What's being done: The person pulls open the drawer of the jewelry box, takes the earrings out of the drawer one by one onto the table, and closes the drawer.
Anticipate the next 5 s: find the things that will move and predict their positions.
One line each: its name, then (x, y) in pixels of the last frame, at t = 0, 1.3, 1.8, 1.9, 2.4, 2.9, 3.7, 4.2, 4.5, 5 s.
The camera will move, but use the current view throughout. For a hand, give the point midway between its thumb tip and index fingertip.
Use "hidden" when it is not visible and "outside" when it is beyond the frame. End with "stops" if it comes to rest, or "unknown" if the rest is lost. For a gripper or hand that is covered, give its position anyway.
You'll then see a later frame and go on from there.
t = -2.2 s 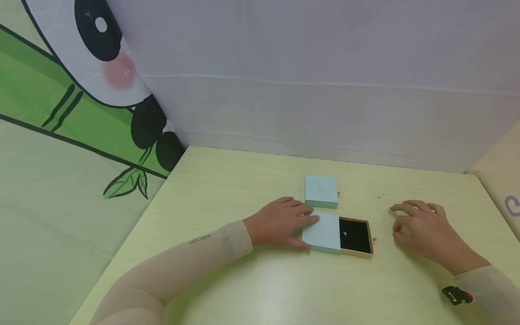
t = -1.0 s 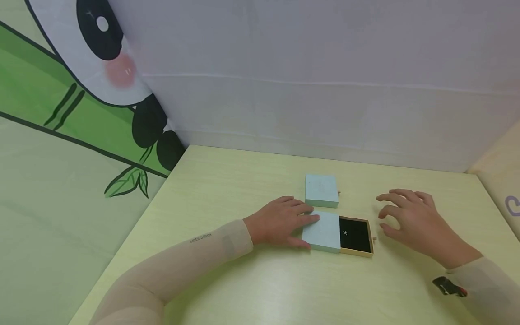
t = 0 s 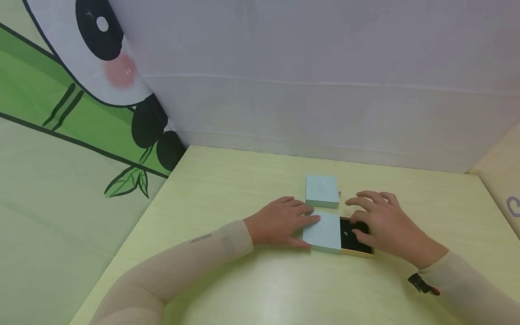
small silver earring: (345, 234) hidden hidden hidden hidden (344, 224) (352, 218) (359, 216) (363, 215) (371, 213)
right hand: (345, 228) (338, 228) (338, 227) (338, 226) (338, 226) (339, 225) (348, 220) (354, 218) (358, 217) (366, 216)

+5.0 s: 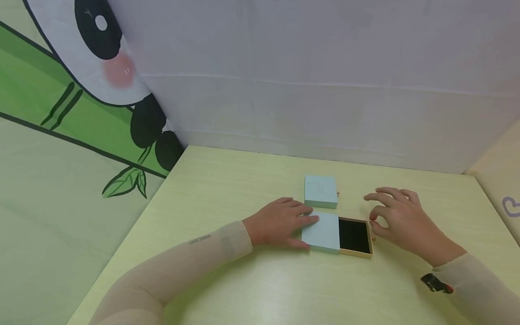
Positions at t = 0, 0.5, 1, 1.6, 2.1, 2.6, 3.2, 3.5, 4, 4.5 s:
small silver earring: (371, 221) (380, 222) (384, 224) (387, 227) hidden hidden hidden hidden hidden hidden
right hand: (365, 224) (373, 225) (378, 226) (382, 229) (381, 230) (379, 229) (366, 240) (365, 242) (365, 243) (360, 241)

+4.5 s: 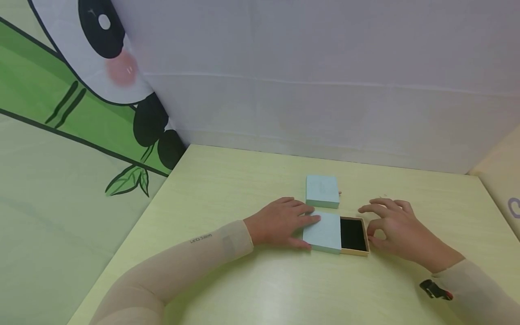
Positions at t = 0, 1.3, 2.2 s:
right hand: (362, 240) (343, 237) (335, 234)

